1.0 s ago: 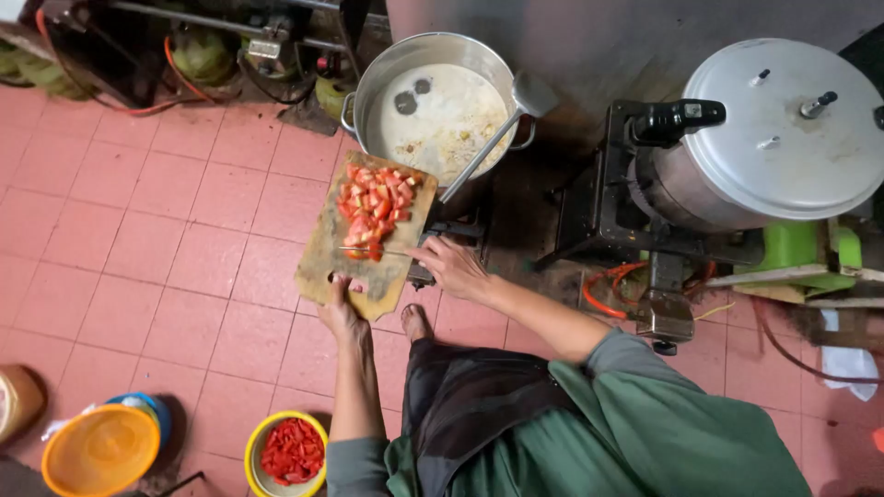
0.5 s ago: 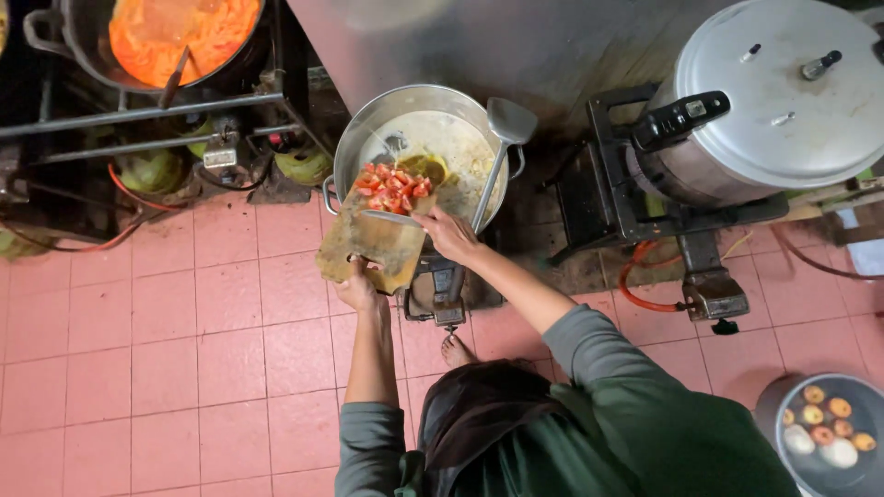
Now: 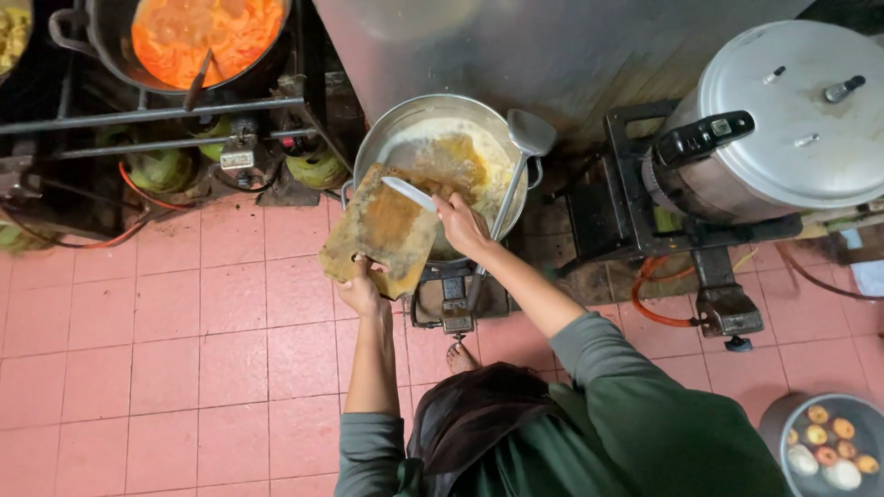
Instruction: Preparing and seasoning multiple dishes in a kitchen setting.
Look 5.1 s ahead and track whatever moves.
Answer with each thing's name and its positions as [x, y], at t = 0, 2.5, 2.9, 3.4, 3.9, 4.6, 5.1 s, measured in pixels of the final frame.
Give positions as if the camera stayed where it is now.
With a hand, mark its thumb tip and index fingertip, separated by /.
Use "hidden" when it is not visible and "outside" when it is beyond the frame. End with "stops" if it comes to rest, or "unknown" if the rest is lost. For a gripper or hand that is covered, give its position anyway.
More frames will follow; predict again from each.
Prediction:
long steel spatula with black grip: [510, 197] [510, 197] [491, 210] [511, 184] [522, 155] [497, 224] [458, 235]
left hand: [361, 258]/[346, 253] outside [410, 451]/[394, 445] [320, 463]/[313, 467] [341, 377]/[334, 370] [320, 411]/[315, 409] [339, 394]/[328, 388]
right hand: [441, 214]/[433, 202] [474, 361]/[474, 360] [458, 270]/[459, 273] [537, 270]/[545, 258] [561, 189]/[561, 168] [525, 232]/[531, 230] [491, 262]/[509, 265]

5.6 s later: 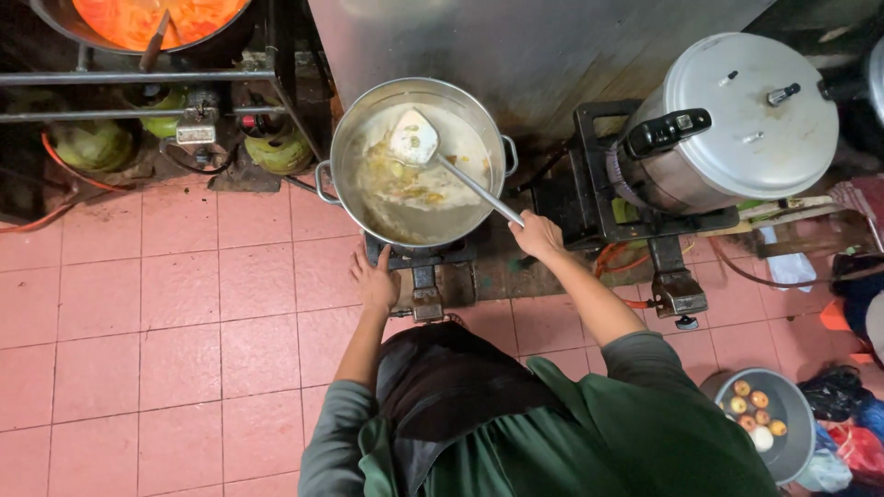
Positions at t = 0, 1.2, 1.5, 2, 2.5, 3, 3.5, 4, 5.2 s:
long steel spatula with black grip: [466, 178] [446, 185] [443, 177] [488, 120] [507, 176] [474, 218] [455, 197] [452, 139] [447, 202]
left hand: [394, 275]/[388, 245] [410, 299]/[393, 269] [410, 299]/[392, 272] [407, 301]/[390, 273] [409, 302]/[392, 273] [401, 308]/[383, 282] [410, 300]/[392, 272] [419, 291]/[410, 259] [397, 312]/[377, 287]
right hand: [511, 223]/[523, 223] [475, 206]/[480, 214] [486, 205]/[489, 210] [536, 138]/[525, 118] [548, 176]/[550, 169] [506, 214]/[525, 219] [497, 212]/[512, 227] [510, 148]/[507, 138] [465, 197]/[467, 198]

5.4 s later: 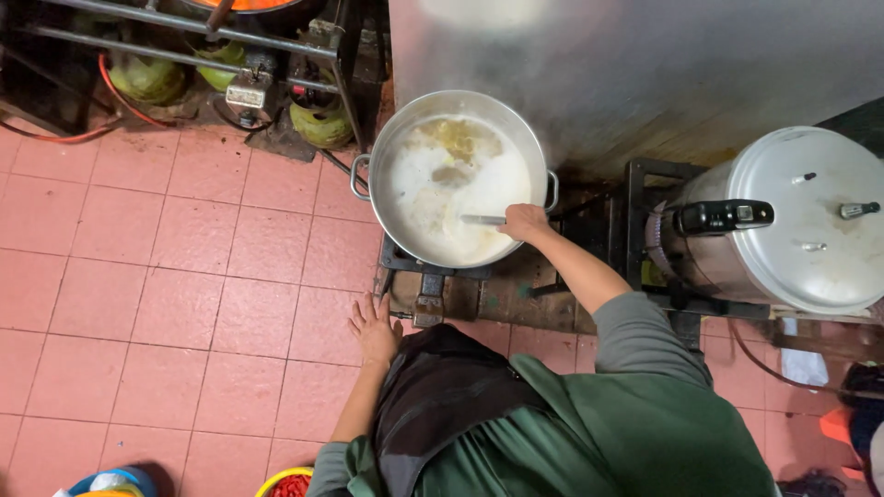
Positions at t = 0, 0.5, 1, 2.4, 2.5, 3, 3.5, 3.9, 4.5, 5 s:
long steel spatula with black grip: [483, 220] [470, 212] [500, 208] [534, 180] [531, 176] [538, 188] stops
metal spatula with brown wooden handle: [221, 12] [221, 12] [221, 12] [221, 12] [221, 12] [221, 12] [221, 12] outside outside outside
left hand: [399, 324]/[385, 293] [410, 319]/[402, 290] [391, 343]/[379, 316] [314, 395]/[295, 392] [292, 393]/[275, 391] [148, 356]/[128, 353] [173, 241]/[157, 230] [187, 160]/[174, 146] [122, 122]/[114, 110] [93, 120]/[91, 112]
right hand: [500, 233]/[516, 231] [515, 255]/[529, 258] [541, 269]/[556, 273] [533, 254]/[551, 245] [526, 242]/[551, 228] [251, 186]/[255, 173] [209, 45]/[188, 15] outside outside outside

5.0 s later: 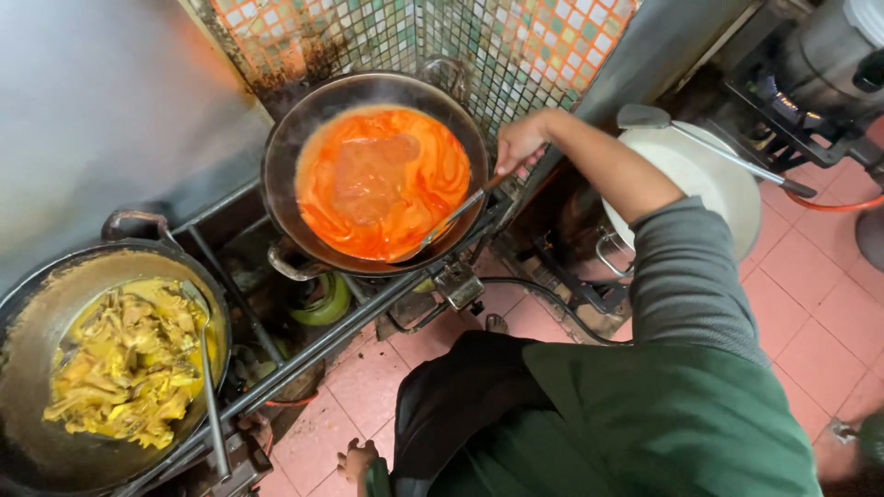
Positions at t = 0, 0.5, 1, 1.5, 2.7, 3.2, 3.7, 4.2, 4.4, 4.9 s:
metal spatula with brown wooden handle: [460, 211] [388, 214] [403, 159] [459, 133] [420, 108] [493, 191] [420, 225] [426, 146] [466, 134] [451, 213]
left hand: [369, 438]/[355, 435] [371, 425]/[354, 419] [387, 431]/[369, 426] [406, 387]/[387, 384] [428, 346]/[411, 332] [425, 344]/[409, 330] [428, 351]/[411, 337] [467, 330]/[459, 326] [484, 317]/[472, 314] [474, 307]/[458, 311]
right hand: [502, 175]/[504, 179] [422, 228]/[425, 231] [448, 186]/[446, 172] [518, 163]/[516, 156] [493, 117]/[490, 102] [541, 184]/[558, 180] [468, 233]/[473, 227] [495, 167]/[504, 155] [524, 149]/[530, 136] [482, 213]/[490, 209]

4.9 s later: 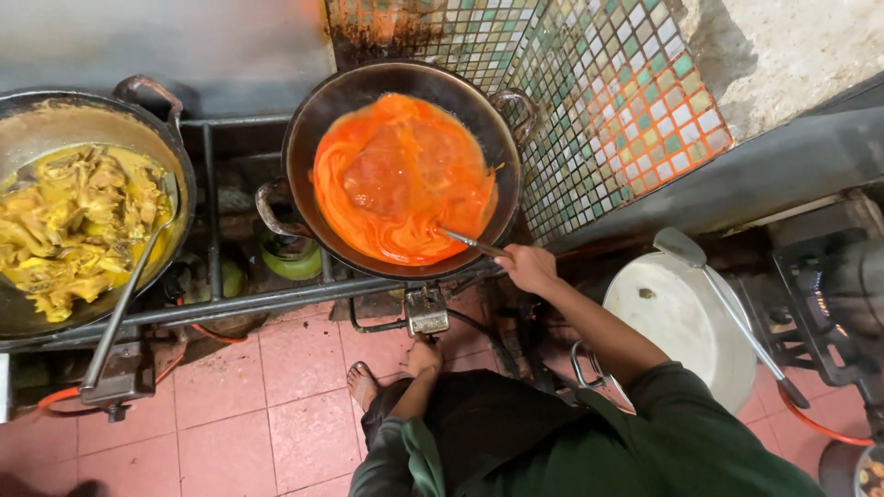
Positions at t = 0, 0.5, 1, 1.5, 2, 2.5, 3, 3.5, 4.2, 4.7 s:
metal spatula with brown wooden handle: [467, 240] [429, 196] [537, 185] [470, 234] stops
left hand: [442, 339]/[425, 335] [439, 342]/[424, 337] [377, 364]/[367, 362] [348, 374]/[340, 368] [418, 395]/[407, 389] outside outside outside outside outside
right hand: [496, 258]/[506, 258] [492, 235]/[498, 227] [590, 235]/[600, 225] [529, 299]/[530, 273] [571, 462]/[595, 441] outside outside outside outside outside

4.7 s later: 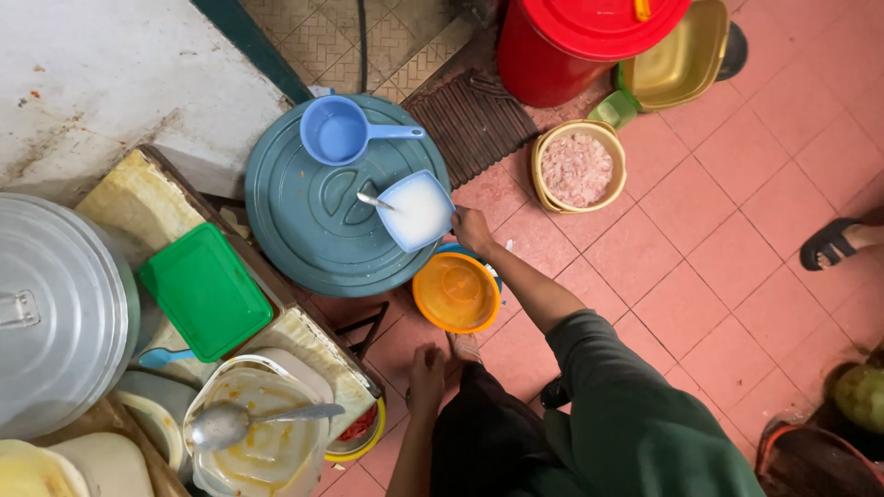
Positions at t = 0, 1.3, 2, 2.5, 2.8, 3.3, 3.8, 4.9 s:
square blue bowl of white seasoning: [416, 211] outside outside outside outside outside outside outside
small metal spoon: [376, 202] [619, 466] outside outside outside outside outside outside
left hand: [440, 351]/[434, 345] outside/[585, 430] [582, 479]/[591, 425] [619, 490]/[631, 440] outside/[657, 448] outside outside outside
right hand: [453, 214]/[450, 219] [605, 456]/[616, 441] [615, 483]/[627, 475] outside outside outside outside outside

